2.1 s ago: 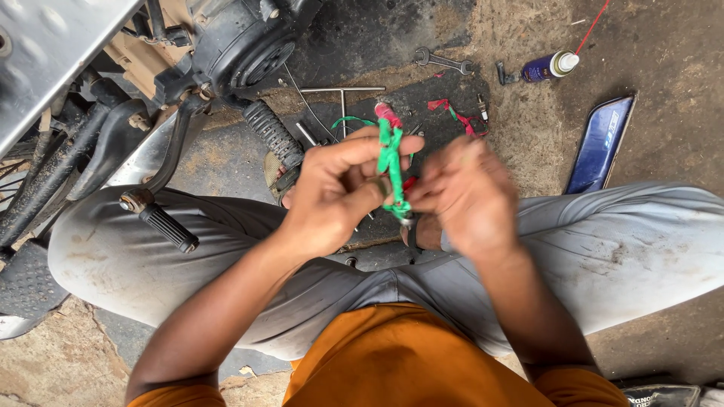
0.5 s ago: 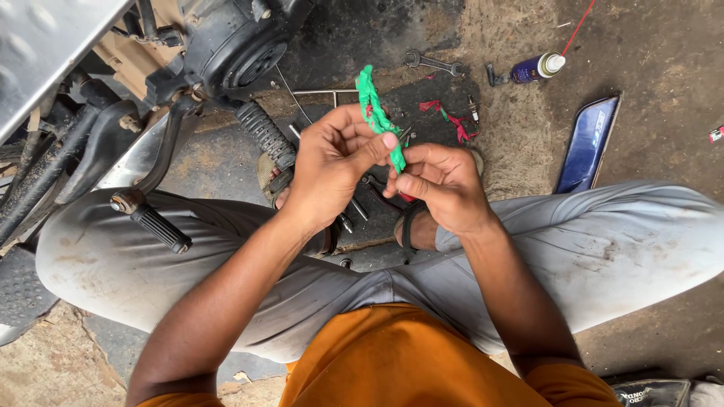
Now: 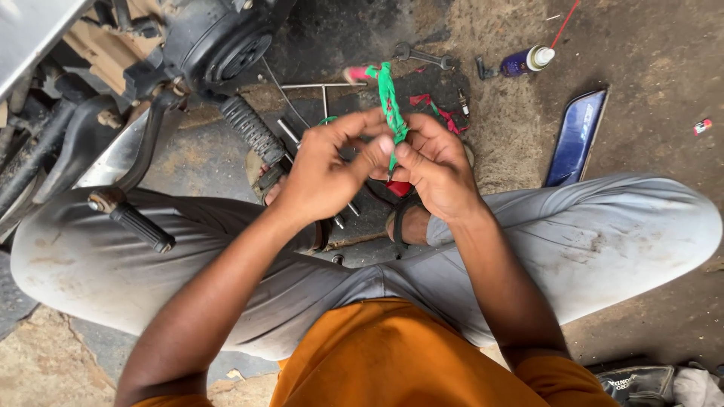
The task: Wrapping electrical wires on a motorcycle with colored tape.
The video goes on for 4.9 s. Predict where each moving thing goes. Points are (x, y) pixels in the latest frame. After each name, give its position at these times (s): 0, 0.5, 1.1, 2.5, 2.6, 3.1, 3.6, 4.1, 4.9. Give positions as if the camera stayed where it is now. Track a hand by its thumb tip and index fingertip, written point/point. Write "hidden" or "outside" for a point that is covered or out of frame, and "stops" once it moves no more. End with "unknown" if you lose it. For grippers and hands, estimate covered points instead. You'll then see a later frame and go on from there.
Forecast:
wire wrapped in green and pink tape: (391, 111) (423, 104) (434, 117) (428, 106) (424, 108) (418, 114) (420, 102) (412, 110) (374, 95)
left hand: (390, 146)/(394, 112) (400, 153)/(398, 139) (400, 150)/(390, 144) (398, 152)/(401, 141) (399, 152)/(401, 144) (389, 144)/(397, 148) (387, 137)/(387, 133) (388, 143)/(385, 139) (373, 126)/(371, 122)
right hand: (401, 143)/(389, 122) (420, 127)/(420, 117) (420, 124)/(425, 122) (415, 133)/(416, 118) (413, 135)/(414, 124) (413, 134)/(411, 133) (410, 129)/(408, 124) (405, 129)/(403, 125) (385, 123)/(385, 120)

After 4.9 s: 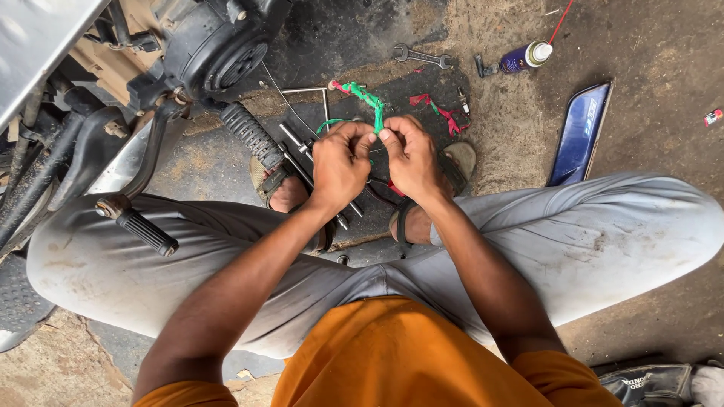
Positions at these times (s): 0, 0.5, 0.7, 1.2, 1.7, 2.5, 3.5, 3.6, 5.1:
wire wrapped in green and pink tape: (371, 104) (383, 115) (382, 116) (378, 112) (394, 129) (388, 138) (408, 163) (404, 161) (395, 169)
left hand: (371, 134)/(369, 131) (368, 136)/(371, 136) (359, 134)/(367, 127) (367, 119)/(375, 110) (388, 154)/(393, 120) (389, 141)/(376, 155) (393, 174)/(403, 155) (395, 178)/(400, 160) (389, 149)/(383, 163)
right hand: (383, 132)/(383, 128) (386, 133)/(377, 134) (389, 136)/(380, 140) (406, 147)/(397, 151) (395, 138)/(392, 132) (398, 162)/(398, 153) (415, 145)/(405, 144) (410, 146)/(400, 142) (397, 157)/(385, 159)

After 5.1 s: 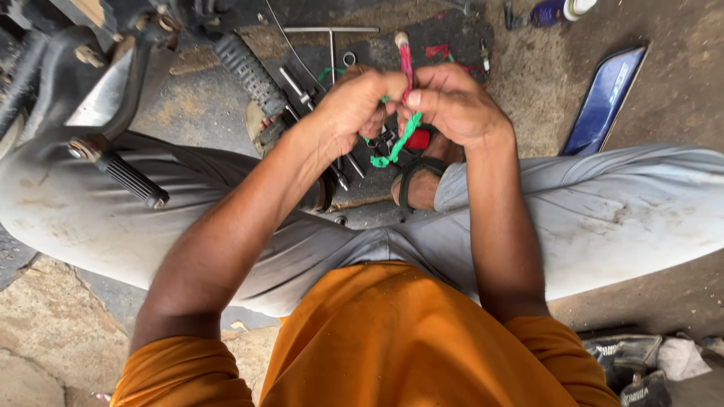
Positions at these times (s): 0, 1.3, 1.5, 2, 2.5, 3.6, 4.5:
wire wrapped in green and pink tape: (409, 113) (439, 138) (434, 136) (428, 87) (421, 91) (458, 75) (475, 92)
left hand: (405, 89)/(396, 105) (419, 142)/(434, 130) (419, 125)/(434, 120) (399, 100)/(404, 85) (402, 87)/(399, 104) (411, 132)/(430, 86) (428, 140)/(429, 113)
right hand: (413, 98)/(398, 101) (449, 147)/(444, 132) (447, 138)/(440, 122) (436, 91)/(421, 79) (413, 99)/(411, 85) (475, 69)/(460, 54) (471, 109)/(469, 66)

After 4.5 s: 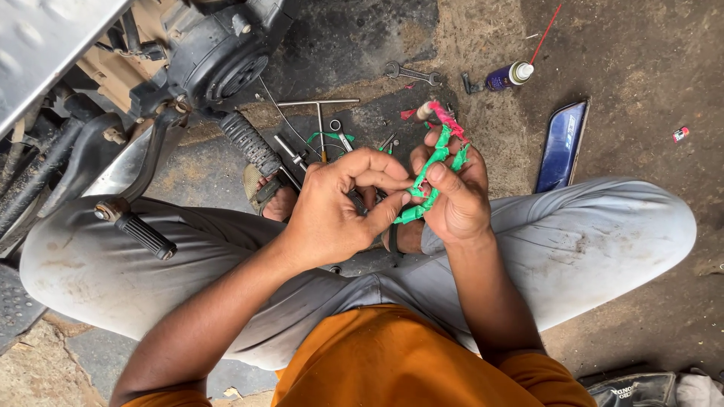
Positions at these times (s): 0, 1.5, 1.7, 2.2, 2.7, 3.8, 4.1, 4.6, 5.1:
wire wrapped in green and pink tape: (437, 158) (477, 212) (476, 213) (465, 178) (447, 174) (434, 154) (417, 137) (422, 140) (439, 142)
left hand: (402, 198)/(400, 177) (413, 221)/(372, 227) (413, 224)/(379, 222) (416, 215)/(412, 197) (393, 182)/(400, 178) (379, 161)/(338, 159) (360, 135)/(326, 147) (370, 138)/(345, 114) (403, 191)/(410, 179)
right hand: (436, 170)/(432, 138) (445, 225)/(454, 216) (443, 223)/(457, 207) (436, 190)/(443, 181) (411, 207)/(420, 177) (411, 198)/(406, 173) (435, 158)/(413, 167) (430, 146)/(419, 136) (458, 141)/(451, 124)

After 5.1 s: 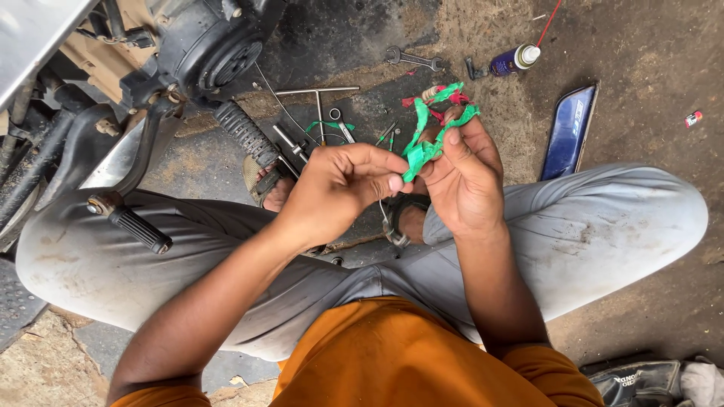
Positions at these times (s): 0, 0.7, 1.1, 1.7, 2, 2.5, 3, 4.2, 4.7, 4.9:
wire wrapped in green and pink tape: (436, 133) (443, 134) (444, 140) (454, 127) (465, 112) (449, 133) (457, 140) (451, 147) (445, 141) (440, 133)
left hand: (399, 184)/(406, 172) (389, 183)/(398, 176) (385, 200)/(402, 196) (405, 188)/(401, 175) (362, 135)/(366, 99) (399, 194)/(391, 175) (393, 191)/(396, 175) (394, 190)/(390, 178) (375, 158)/(369, 167) (379, 161)/(374, 163)
right hand: (455, 132)/(448, 115) (440, 163)/(448, 125) (436, 170)/(450, 139) (425, 144)/(448, 122) (445, 131)/(459, 110) (434, 166)/(442, 134) (436, 169)/(452, 147) (417, 170)/(442, 153) (419, 169)/(430, 147) (428, 159)/(428, 135)

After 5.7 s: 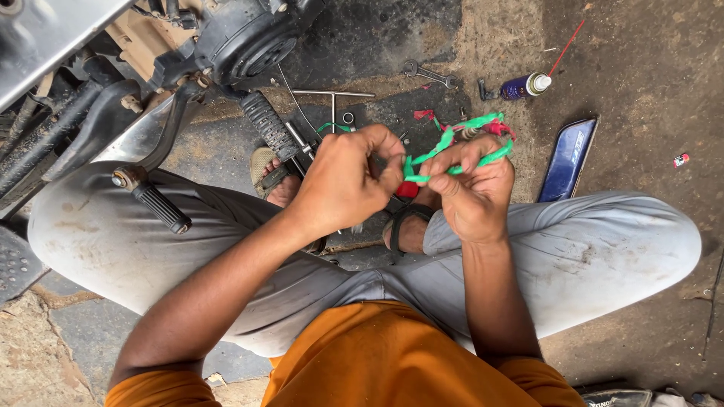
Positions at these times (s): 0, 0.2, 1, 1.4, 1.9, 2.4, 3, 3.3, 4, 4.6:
wire wrapped in green and pink tape: (469, 149) (475, 146) (478, 142) (472, 145) (466, 149) (479, 145) (465, 160) (463, 164) (478, 146) (466, 151)
left hand: (392, 162)/(395, 151) (377, 178)/(414, 161) (395, 184)/(425, 156) (406, 155)/(403, 158) (396, 168)/(401, 156) (406, 188)/(427, 163) (395, 180)/(403, 159) (404, 180)/(414, 190) (409, 193)/(431, 172) (403, 150)/(409, 152)
right hand: (435, 176)/(467, 164) (443, 163)/(476, 153) (445, 152)/(473, 137) (432, 166)/(462, 159) (434, 175)/(466, 164) (440, 165)/(470, 153) (432, 196)/(461, 186) (442, 177)/(466, 171) (454, 155)/(479, 149) (444, 177)/(469, 163)

